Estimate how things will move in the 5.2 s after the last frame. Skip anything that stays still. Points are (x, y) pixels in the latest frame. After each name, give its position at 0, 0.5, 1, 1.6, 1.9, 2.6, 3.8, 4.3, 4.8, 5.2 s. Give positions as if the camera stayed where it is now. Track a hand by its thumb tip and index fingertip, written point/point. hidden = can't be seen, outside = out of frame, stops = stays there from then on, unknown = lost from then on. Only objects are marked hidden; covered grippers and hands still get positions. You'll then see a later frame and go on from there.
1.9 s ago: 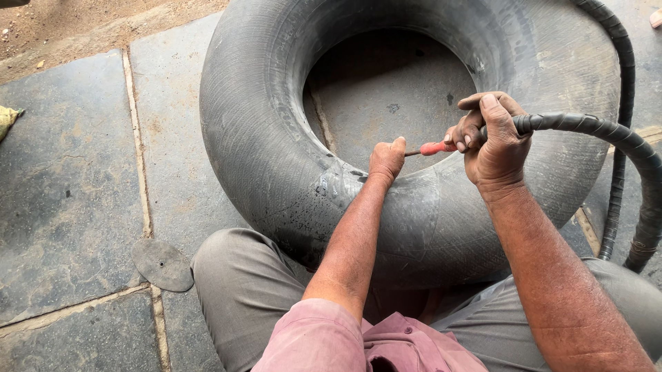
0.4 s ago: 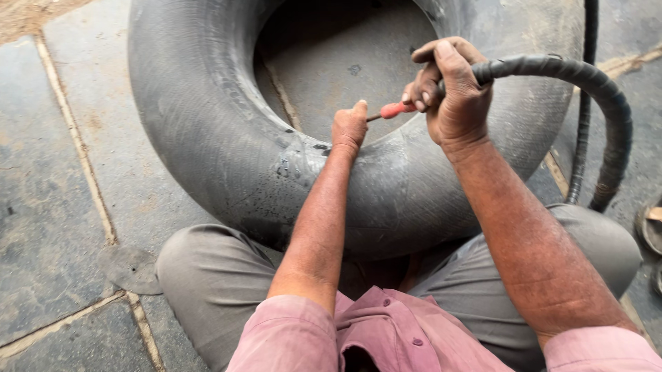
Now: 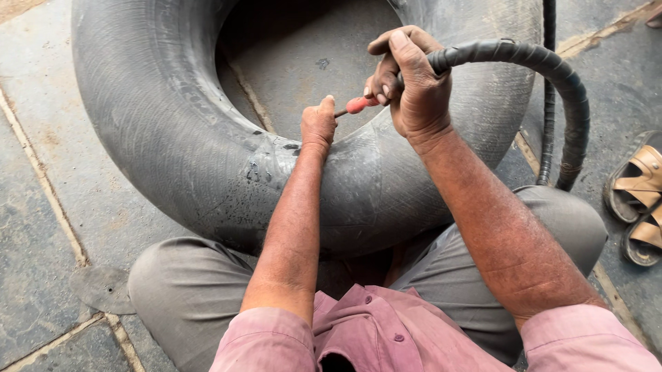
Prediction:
black air hose with red nozzle: (512, 52) (510, 50) (509, 50) (510, 50) (511, 50) (508, 48) (497, 46) stops

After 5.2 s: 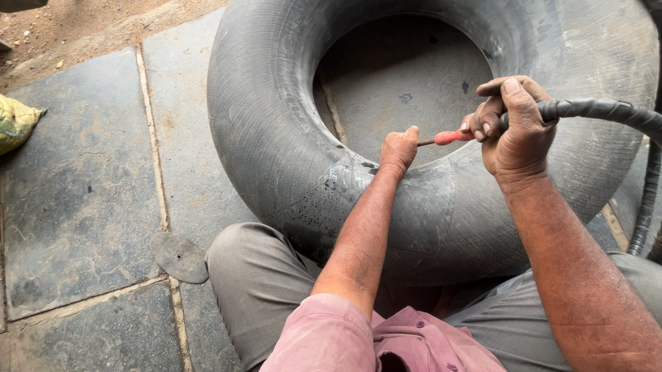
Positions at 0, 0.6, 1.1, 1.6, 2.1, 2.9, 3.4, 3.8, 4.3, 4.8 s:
black air hose with red nozzle: (605, 110) (587, 107) (588, 108) (591, 107) (598, 107) (609, 108) stops

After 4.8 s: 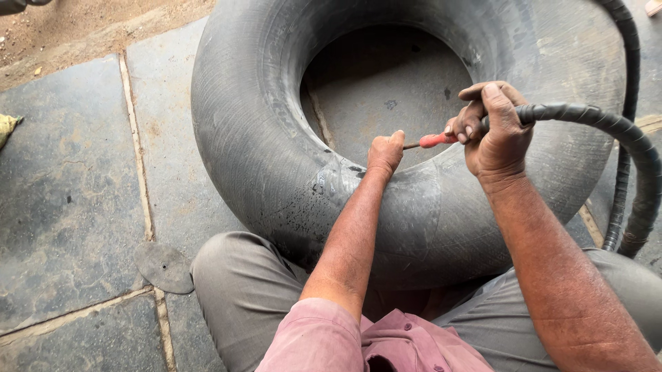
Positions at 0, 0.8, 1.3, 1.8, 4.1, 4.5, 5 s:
black air hose with red nozzle: (581, 115) (583, 122) (553, 127) outside (145, 260) stops
left hand: (399, 132)/(399, 147) (424, 157)/(393, 129) (489, 159)/(494, 150) (575, 280)/(576, 247) outside (65, 346)/(7, 357) (359, 199)/(321, 179)
right hand: (489, 86)/(470, 97) (510, 69)/(500, 74) outside/(604, 147) outside (403, 152)/(407, 139) (388, 167)/(401, 152) (383, 182)/(394, 152)

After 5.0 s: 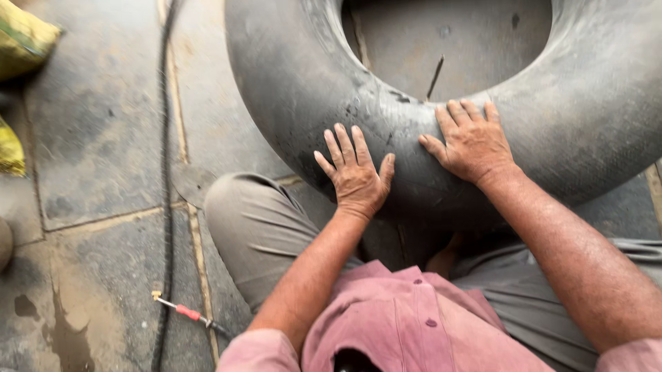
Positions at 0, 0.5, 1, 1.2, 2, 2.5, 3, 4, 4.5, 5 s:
large black rubber inner tube: (450, 67) (465, 52) (468, 33) (463, 24) outside outside hidden hidden hidden hidden
left hand: (393, 159)/(354, 131) (287, 148)/(281, 157) (323, 165)/(341, 157) (331, 157)/(347, 147) outside unknown
right hand: (423, 142)/(442, 108) (421, 147)/(441, 115) (436, 132)/(454, 102) (439, 126)/(456, 101) outside unknown

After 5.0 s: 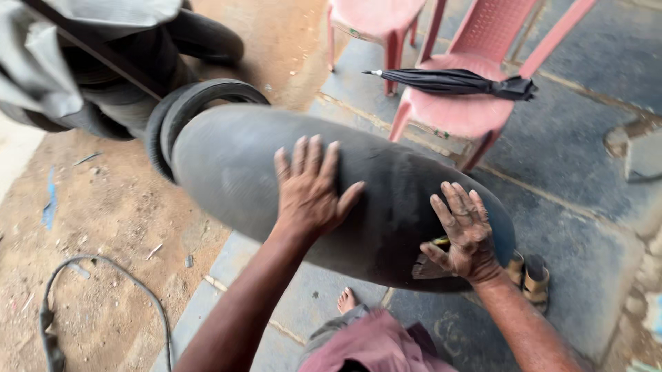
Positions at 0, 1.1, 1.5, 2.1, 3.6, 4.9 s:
large black rubber inner tube: (346, 196) (256, 222) (261, 219) (270, 218) (274, 206) (290, 185)
left hand: (359, 184)/(330, 141) (221, 216)/(185, 201) (222, 211)/(188, 198) (218, 215)/(188, 199) (230, 216)/(200, 199) (307, 242)/(283, 208)
right hand: (419, 244)/(432, 196) (292, 209)/(303, 169) (288, 194)/(304, 150) (290, 267)/(297, 223) (272, 271)/(275, 232) (306, 180)/(311, 158)

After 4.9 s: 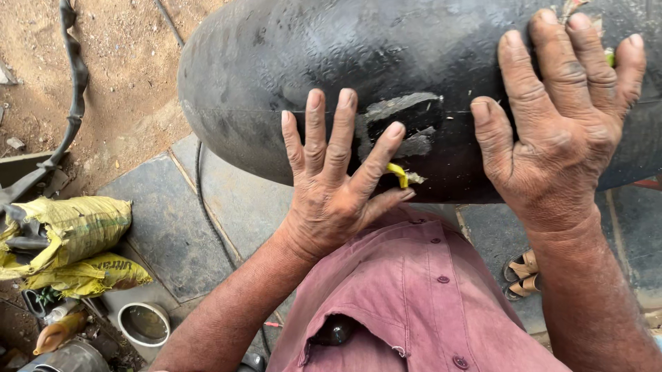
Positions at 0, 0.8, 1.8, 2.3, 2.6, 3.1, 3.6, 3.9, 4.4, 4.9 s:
large black rubber inner tube: (434, 88) (421, 86) (404, 93) (406, 78) (395, 87) (364, 96) (351, 105) (362, 109) (387, 101) (419, 96)
left hand: (411, 191)/(401, 128) (409, 183)/(408, 120) (394, 191)/(387, 148) (424, 165)/(394, 92) (367, 194)/(361, 152) (404, 189)/(424, 147) (352, 206)/(309, 160) (394, 195)/(353, 115) (434, 179)/(439, 128) (445, 179)/(465, 142)
right hand: (482, 103)/(508, 46) (470, 103)/(500, 50) (447, 113)/(471, 63) (431, 111)/(461, 57) (456, 93)/(477, 40) (465, 93)/(480, 41) (507, 77)/(524, 22) (514, 82)/(538, 23) (524, 88)/(541, 18) (540, 71)/(562, 6)

